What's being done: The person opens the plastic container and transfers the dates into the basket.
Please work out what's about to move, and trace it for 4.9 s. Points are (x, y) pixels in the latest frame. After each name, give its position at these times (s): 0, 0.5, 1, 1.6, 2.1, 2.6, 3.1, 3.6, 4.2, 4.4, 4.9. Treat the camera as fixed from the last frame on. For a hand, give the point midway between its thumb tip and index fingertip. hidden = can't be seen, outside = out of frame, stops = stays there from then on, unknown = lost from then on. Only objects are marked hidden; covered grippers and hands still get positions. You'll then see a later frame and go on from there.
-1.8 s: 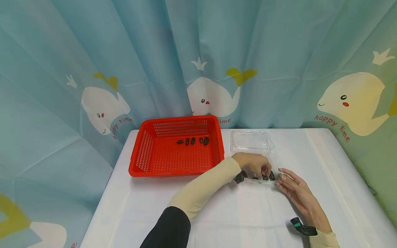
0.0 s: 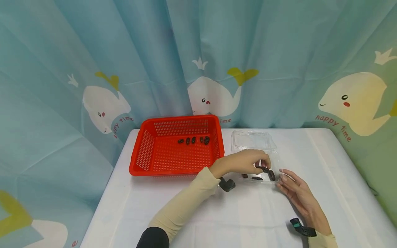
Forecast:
dark brown date: (264, 169) (250, 157) (232, 141) (213, 134) (210, 142) (207, 146) (207, 149) stops
left hand: (265, 170) (251, 158) (233, 141) (213, 133) (209, 140) (207, 143) (206, 147) (205, 147) (204, 144) (205, 138) (218, 133)

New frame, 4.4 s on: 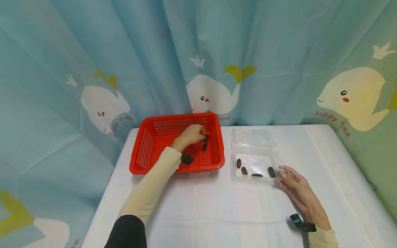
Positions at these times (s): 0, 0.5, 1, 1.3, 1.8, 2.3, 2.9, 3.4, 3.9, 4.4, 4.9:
dark brown date: (271, 172) (271, 172) (271, 172) (271, 172) (271, 172) (271, 172) (272, 172) (271, 171) (273, 167) (272, 160) (262, 149)
left hand: (205, 136) (217, 131) (244, 142) (261, 152) (270, 164) (271, 169) (273, 173) (272, 174) (275, 169) (275, 158) (263, 147)

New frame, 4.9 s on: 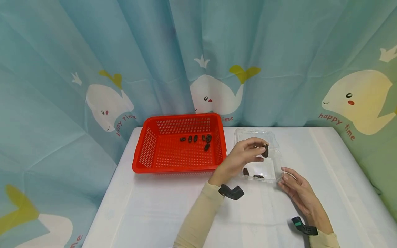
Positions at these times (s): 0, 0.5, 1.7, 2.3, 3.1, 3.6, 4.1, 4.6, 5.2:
dark brown date: (265, 151) (241, 141) (199, 135) (197, 138) (198, 144) (199, 147) stops
left hand: (266, 148) (240, 138) (199, 132) (197, 135) (199, 141) (200, 144) (200, 146) (200, 147) (214, 142)

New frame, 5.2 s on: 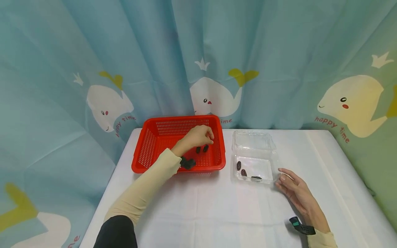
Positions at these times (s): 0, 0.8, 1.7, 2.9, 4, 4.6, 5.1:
dark brown date: (256, 178) (256, 178) (259, 178) hidden (262, 178) (259, 167) (248, 148)
left hand: (213, 143) (258, 167) (266, 179) (270, 184) (264, 180) (260, 171) (250, 151)

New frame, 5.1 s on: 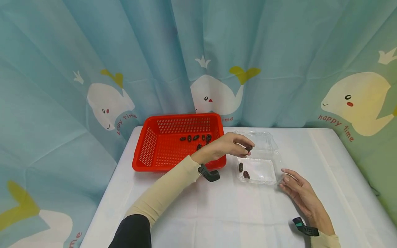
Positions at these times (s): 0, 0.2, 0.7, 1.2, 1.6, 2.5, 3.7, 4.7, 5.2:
dark brown date: (249, 147) (241, 142) (220, 134) (203, 136) (196, 140) (192, 147) stops
left hand: (251, 150) (244, 143) (222, 132) (204, 132) (198, 138) (194, 144) (192, 141) (218, 151) (235, 160)

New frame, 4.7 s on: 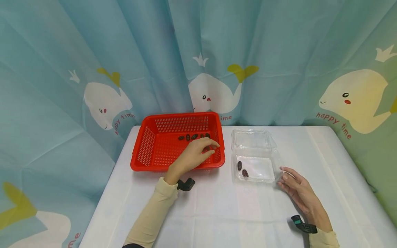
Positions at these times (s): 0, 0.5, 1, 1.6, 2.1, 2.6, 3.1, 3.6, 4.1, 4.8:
reddish-brown date: (245, 173) (245, 173) (245, 173) (247, 174) (249, 175) (258, 175) (270, 168) (264, 150) (244, 140) (219, 139)
left hand: (216, 150) (233, 159) (248, 170) (250, 176) (249, 177) (256, 176) (269, 170) (264, 152) (244, 142) (219, 140)

